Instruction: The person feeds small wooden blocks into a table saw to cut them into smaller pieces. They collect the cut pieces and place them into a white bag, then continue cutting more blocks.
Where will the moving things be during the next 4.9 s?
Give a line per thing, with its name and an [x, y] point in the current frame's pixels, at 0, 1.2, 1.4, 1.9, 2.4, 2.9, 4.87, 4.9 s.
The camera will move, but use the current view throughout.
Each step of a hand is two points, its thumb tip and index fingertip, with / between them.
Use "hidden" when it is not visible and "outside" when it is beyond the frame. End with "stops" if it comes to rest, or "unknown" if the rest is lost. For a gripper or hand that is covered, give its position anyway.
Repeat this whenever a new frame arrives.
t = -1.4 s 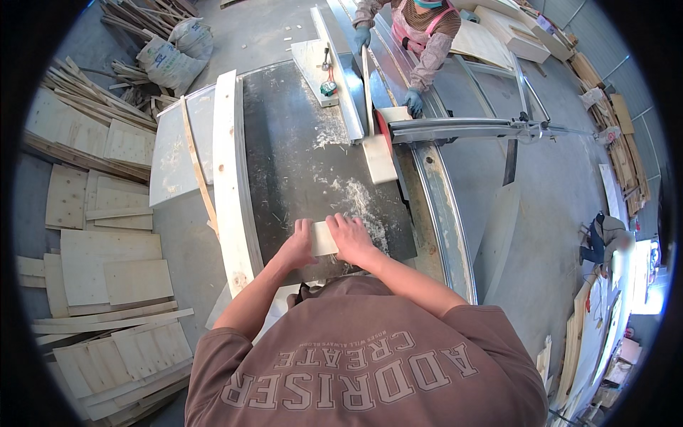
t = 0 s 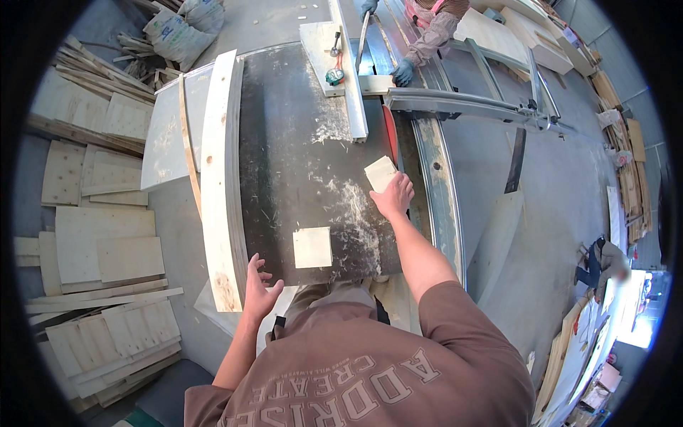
square wooden block: [382, 174] [309, 246] [316, 246] [306, 239] [304, 238] [303, 238] [302, 247] [302, 247]
left hand: [282, 283]/[256, 254] [308, 244]/[289, 227] [310, 243]/[290, 225] [306, 242]/[302, 225] [306, 243]/[303, 225] [304, 243]/[302, 226] [300, 249]/[295, 230] [300, 250]/[294, 230]
right hand: [377, 192]/[399, 174] [324, 263]/[319, 223] [324, 232]/[338, 212] [310, 228]/[325, 213] [309, 229]/[324, 214] [307, 229]/[322, 215] [336, 209]/[340, 209] [338, 207]/[343, 204]

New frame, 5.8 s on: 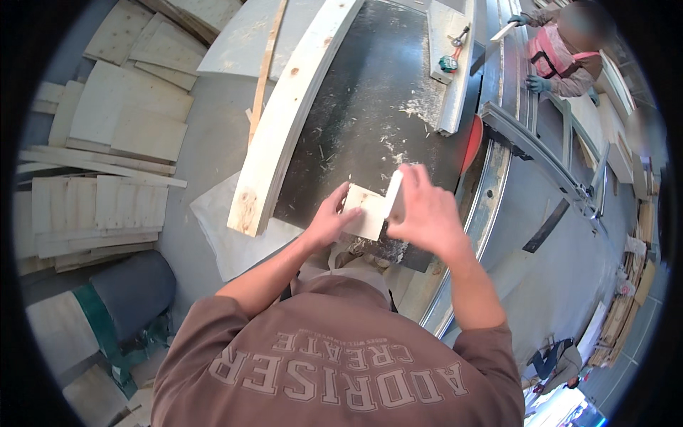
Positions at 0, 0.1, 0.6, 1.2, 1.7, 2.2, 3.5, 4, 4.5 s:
white woven bag: [229, 237] [229, 237] [229, 237] [229, 237] [203, 217] [154, 270] [188, 284] [195, 277] [189, 286]
square wooden block: [394, 195] [366, 209] [372, 215] [372, 215] [372, 215] [372, 215] [220, 263] hidden hidden
small bunch of wooden blocks: hidden hidden hidden hidden hidden hidden hidden [361, 213] [324, 212]
left hand: [359, 209]/[351, 184] [349, 198]/[341, 179] [298, 254]/[300, 256] [281, 279]/[280, 276] [282, 273]/[279, 269] [228, 251]/[230, 259] [192, 258]/[200, 267] [191, 260]/[198, 270] [205, 260]/[206, 269]
right hand: [398, 222]/[409, 171] [377, 232]/[379, 185] [330, 257]/[339, 235] [322, 238]/[327, 237] [308, 215]/[309, 211] [247, 301]/[236, 281] [234, 286]/[226, 243] [366, 233]/[379, 174] [317, 242]/[334, 193]

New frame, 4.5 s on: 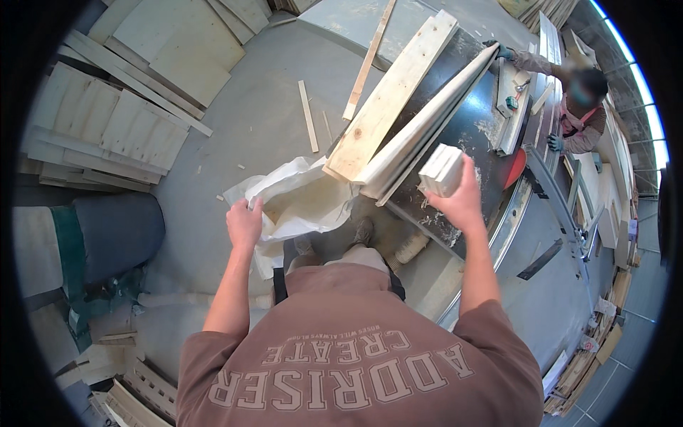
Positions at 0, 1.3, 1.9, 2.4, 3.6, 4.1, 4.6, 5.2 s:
white woven bag: [292, 205] [298, 208] [305, 214] [311, 212] [288, 217] [297, 218] [297, 225] [296, 224]
bundle of long wooden planks: [429, 120] [443, 117] [548, 72] [548, 72] hidden hidden hidden hidden
left hand: [258, 199]/[250, 212] [251, 205]/[246, 215] [257, 205]/[251, 215] [264, 201]/[255, 210] [227, 206]/[235, 225] [240, 205]/[238, 224] [257, 215]/[253, 238] [225, 220]/[231, 241]
right hand: [429, 194]/[457, 154] [390, 181]/[424, 186] [397, 120]/[417, 124] [443, 204]/[460, 171] [312, 215]/[319, 195] [436, 197]/[453, 173] [279, 233]/[293, 223] [414, 189]/[449, 158]

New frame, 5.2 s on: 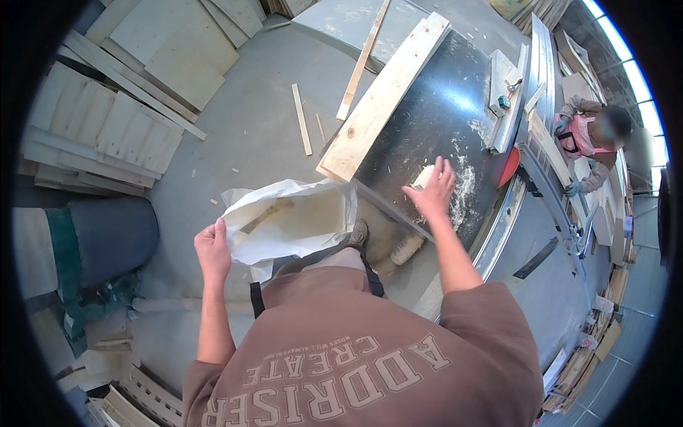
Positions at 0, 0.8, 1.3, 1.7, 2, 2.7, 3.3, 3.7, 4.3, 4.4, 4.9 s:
white woven bag: [290, 222] [294, 221] [283, 225] [234, 245] [222, 246] [241, 186] [303, 155] [341, 190] stops
stack of square wooden blocks: [427, 179] [427, 188] [279, 236] hidden hidden hidden hidden hidden hidden hidden hidden
left hand: [220, 218]/[226, 239] [232, 211]/[233, 232] [243, 231]/[235, 255] [147, 250]/[160, 263] [133, 238]/[144, 252] [175, 169]/[177, 180] [273, 139]/[256, 139] [383, 150]/[371, 119] [355, 149]/[342, 115] [356, 147]/[346, 110] [395, 201]/[396, 172]
right hand: [408, 188]/[442, 157] [420, 197]/[440, 173] [264, 242]/[271, 235] [308, 225]/[323, 210] [297, 207]/[299, 209] [306, 163]/[322, 148] [430, 222]/[431, 236] [424, 226]/[428, 231] [429, 222]/[432, 228] [431, 224]/[434, 229] [435, 233]/[439, 237]

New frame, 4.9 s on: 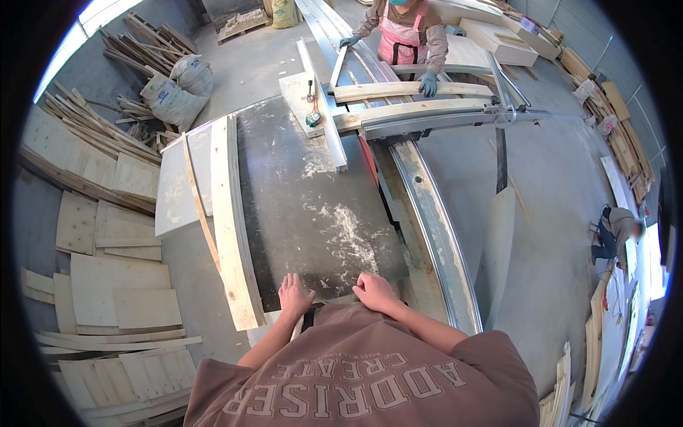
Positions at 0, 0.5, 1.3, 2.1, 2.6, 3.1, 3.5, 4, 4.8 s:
left hand: [313, 294]/[293, 274] [314, 299]/[297, 280] [313, 300]/[294, 277] [360, 276]/[364, 264] [319, 288]/[311, 279] [306, 284]/[306, 273] [314, 293]/[304, 284] stops
right hand: [355, 289]/[362, 287] [357, 287]/[365, 286] [354, 287]/[362, 285] [330, 291]/[329, 282] [335, 294]/[335, 283] [337, 294]/[338, 282] stops

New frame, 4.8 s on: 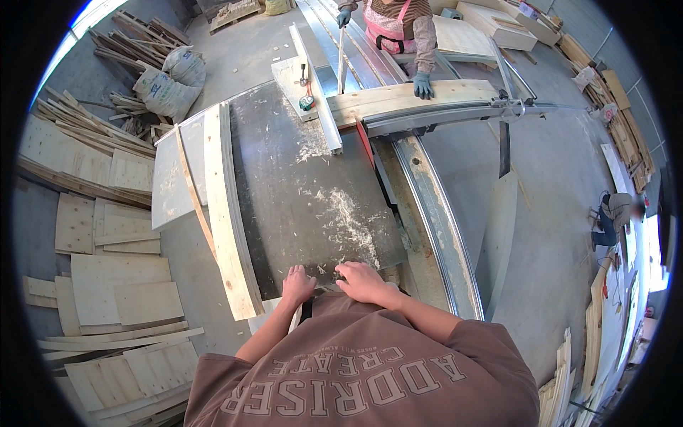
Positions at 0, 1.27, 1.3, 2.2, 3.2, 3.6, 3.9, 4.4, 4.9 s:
pair of cut wooden blocks: hidden hidden hidden hidden [354, 146] [354, 146] [372, 199] [368, 192] [363, 192]

